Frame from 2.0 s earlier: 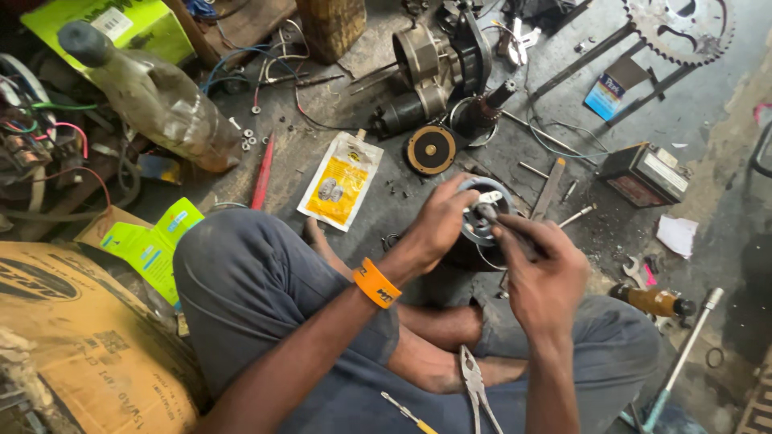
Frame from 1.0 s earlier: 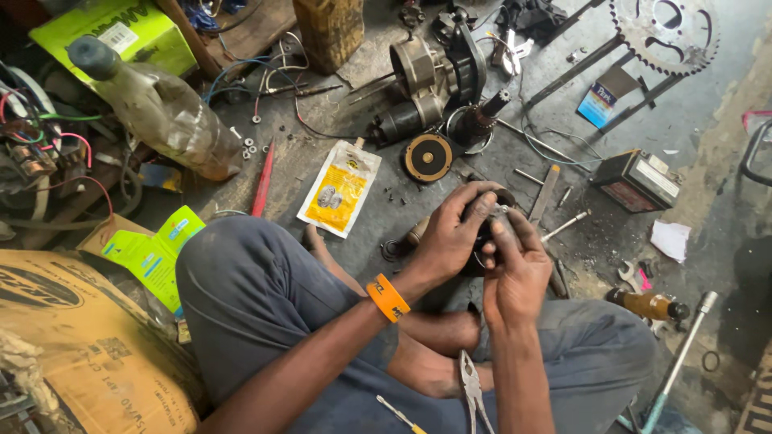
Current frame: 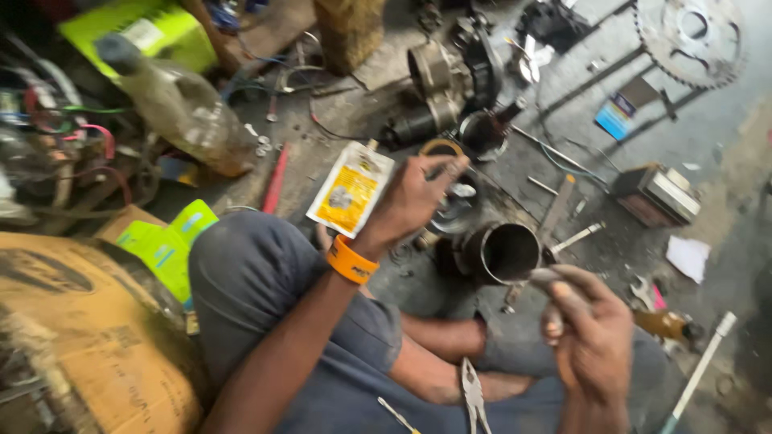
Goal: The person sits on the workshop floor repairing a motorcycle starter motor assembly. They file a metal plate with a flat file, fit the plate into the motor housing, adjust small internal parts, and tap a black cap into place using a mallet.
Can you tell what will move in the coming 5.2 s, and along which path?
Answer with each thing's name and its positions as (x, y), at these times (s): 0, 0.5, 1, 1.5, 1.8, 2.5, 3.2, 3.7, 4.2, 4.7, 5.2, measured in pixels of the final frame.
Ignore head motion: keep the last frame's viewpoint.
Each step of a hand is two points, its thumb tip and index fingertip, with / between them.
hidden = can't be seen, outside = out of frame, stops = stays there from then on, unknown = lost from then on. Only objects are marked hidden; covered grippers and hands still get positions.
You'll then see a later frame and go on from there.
round black end cap with metal contact plate: (454, 203) (489, 242) (488, 239) (479, 223) (479, 224) (479, 229) (479, 242) (474, 252) (467, 245) (466, 231) (471, 239)
folded gray sandpaper piece: (545, 285) (517, 222) (503, 238) (507, 225) (499, 247) (490, 235) (482, 254) (488, 253) (492, 251) (509, 239) (490, 240)
left hand: (472, 167)/(469, 177) (499, 196)/(500, 210) (495, 206)/(498, 199) (478, 178)/(490, 202) (479, 182)/(483, 191) (487, 191)/(485, 199) (496, 202)/(490, 203) (497, 208)/(484, 225) (482, 197)/(470, 212) (459, 188)/(466, 208) (473, 198)/(470, 203)
right hand: (553, 282)/(548, 262) (532, 232)/(533, 219) (509, 242)/(514, 227) (516, 238)/(525, 222) (505, 234)/(512, 227) (492, 235)/(505, 207) (486, 246)/(496, 223) (486, 250)/(495, 226) (523, 253)/(527, 239) (520, 253)/(517, 233) (490, 268)/(467, 230)

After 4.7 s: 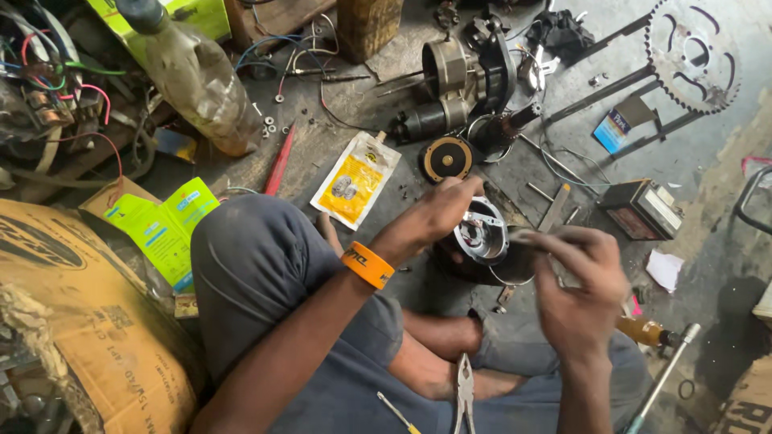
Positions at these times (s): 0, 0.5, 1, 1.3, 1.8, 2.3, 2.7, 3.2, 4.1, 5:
round black end cap with metal contact plate: (478, 230) (479, 239) (473, 248) (478, 249) (478, 258) (482, 258) (473, 238) (486, 248) stops
folded gray sandpaper piece: (526, 241) (505, 241) (498, 242) (559, 266) (498, 252) (506, 247) (449, 347) (516, 244) (505, 249) (506, 241)
left hand: (475, 188)/(479, 208) (485, 199)/(479, 203) (481, 209)/(474, 226) (488, 210)/(478, 225) (501, 226)/(492, 226) (506, 214)/(493, 229) (494, 198)/(479, 216) (495, 221)/(501, 210) (507, 215)/(501, 225) (507, 210)/(497, 222)
right hand: (535, 255)/(536, 235) (502, 268)/(483, 229) (501, 270)/(478, 238) (557, 270)/(553, 245) (509, 256)/(504, 239) (501, 253)/(502, 232) (452, 326)/(441, 316) (524, 245)/(531, 235) (508, 250)/(508, 233) (503, 254)/(507, 232)

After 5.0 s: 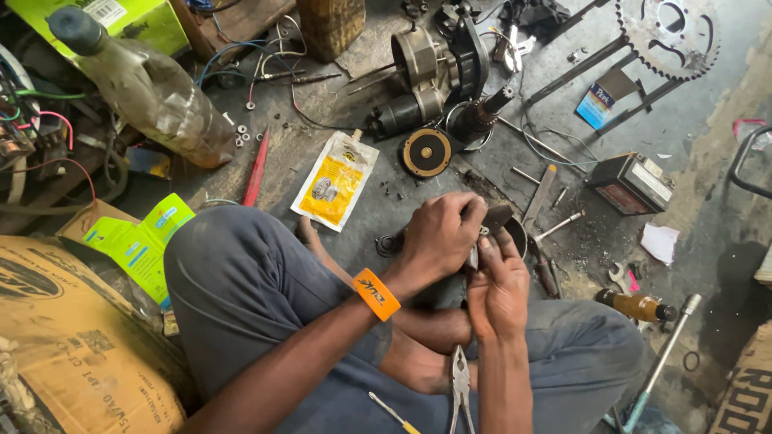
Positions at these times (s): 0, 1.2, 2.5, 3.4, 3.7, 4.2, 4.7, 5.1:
round black end cap with metal contact plate: (470, 241) (466, 237) (465, 229) (468, 254) (461, 228) (471, 231) (481, 235) (475, 259)
folded gray sandpaper piece: (489, 229) (488, 224) (491, 215) (489, 251) (494, 304) (546, 260) (581, 276) (599, 312)
left hand: (483, 198)/(476, 211) (475, 192)/(469, 209) (467, 183)/(467, 204) (486, 220)/(478, 222) (453, 184)/(464, 200) (460, 185)/(474, 203) (467, 176)/(507, 213) (472, 185)/(510, 250)
right hand: (486, 243)/(489, 220) (490, 233)/(497, 217) (496, 222)/(506, 206) (484, 266)/(480, 247) (496, 312)/(488, 290) (545, 266)/(554, 242) (614, 278)/(612, 258) (625, 320)/(633, 281)

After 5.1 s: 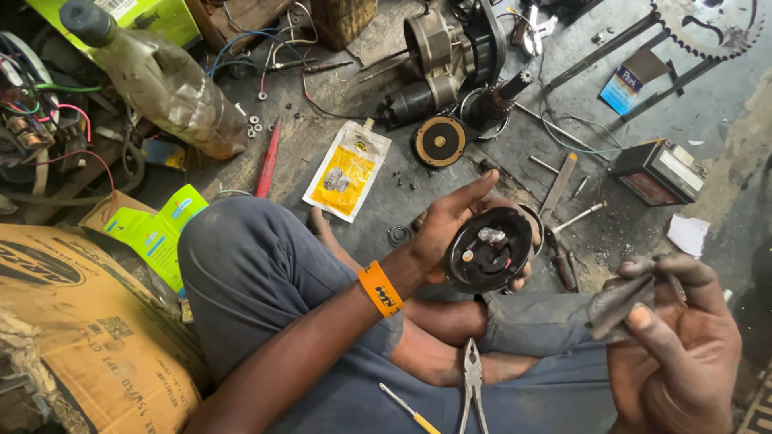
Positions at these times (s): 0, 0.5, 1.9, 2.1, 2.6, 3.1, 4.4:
round black end cap with metal contact plate: (489, 250) (501, 226) (497, 240) (507, 243) (517, 250) (509, 257) (504, 253)
folded gray sandpaper piece: (620, 305) (577, 265) (543, 227) (545, 229) (551, 235) (545, 241) (528, 246)
left hand: (486, 172)/(525, 240) (482, 157)/(519, 197) (514, 216)/(519, 212) (524, 222)/(523, 216) (533, 228)/(532, 230) (528, 225)/(517, 235) (524, 219)/(519, 225)
right hand: (648, 314)/(658, 273) (631, 274)/(579, 248) (537, 244)/(527, 225) (536, 251)/(528, 233) (545, 254)/(535, 235) (537, 259)/(527, 249) (546, 236)/(542, 230)

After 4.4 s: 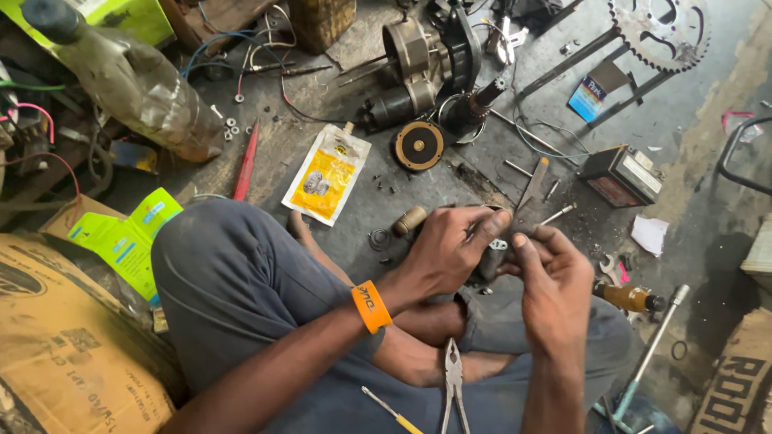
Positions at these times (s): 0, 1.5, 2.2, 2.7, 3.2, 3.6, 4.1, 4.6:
round black end cap with metal contact plate: (482, 253) (472, 223) (494, 239) (452, 184) (463, 193) (476, 215) (483, 227) (488, 234)
folded gray sandpaper piece: (504, 246) (436, 280) (416, 290) (416, 290) (416, 290) (416, 290) hidden hidden
left hand: (501, 219)/(496, 226) (452, 158)/(484, 193) (487, 249)/(509, 219) (457, 184)/(457, 167) (461, 183)/(467, 170) (472, 195)/(482, 196) (480, 210)/(487, 215) (475, 218)/(490, 226)
right hand: (521, 237)/(517, 231) (440, 299)/(446, 287) (497, 251)/(511, 227) (556, 254)/(556, 245) (494, 259)/(499, 248) (540, 241)/(550, 241) (500, 228)/(523, 212) (496, 238)/(515, 220)

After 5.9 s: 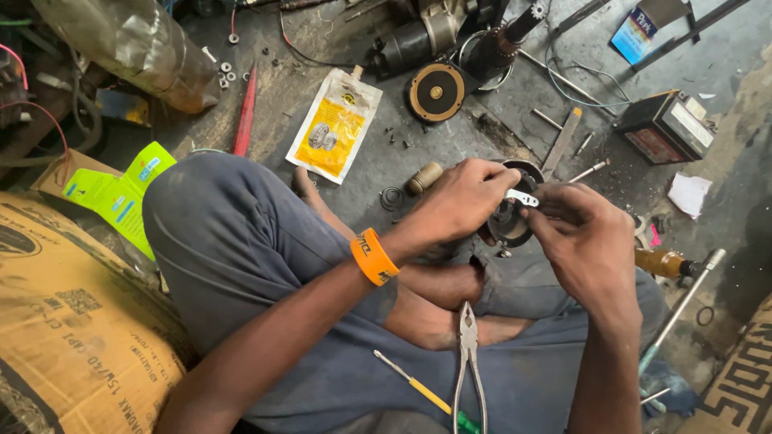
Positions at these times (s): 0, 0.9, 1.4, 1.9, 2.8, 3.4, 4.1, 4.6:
round black end cap with metal contact plate: (511, 210) (522, 210) (525, 213) (525, 216) (533, 231) (514, 233) stops
left hand: (517, 171)/(511, 196) (528, 173)/(513, 197) (530, 168)/(522, 201) (531, 171)/(537, 198) (523, 234)/(562, 208) (504, 226)/(498, 218) (511, 223)/(504, 221) (521, 215)/(524, 227)
right hand: (527, 212)/(536, 197) (535, 220)/(560, 194) (539, 216)/(565, 192) (539, 241)/(580, 211) (552, 243)/(591, 221) (519, 240)/(555, 213) (537, 239)/(560, 210) (558, 247)/(563, 215)

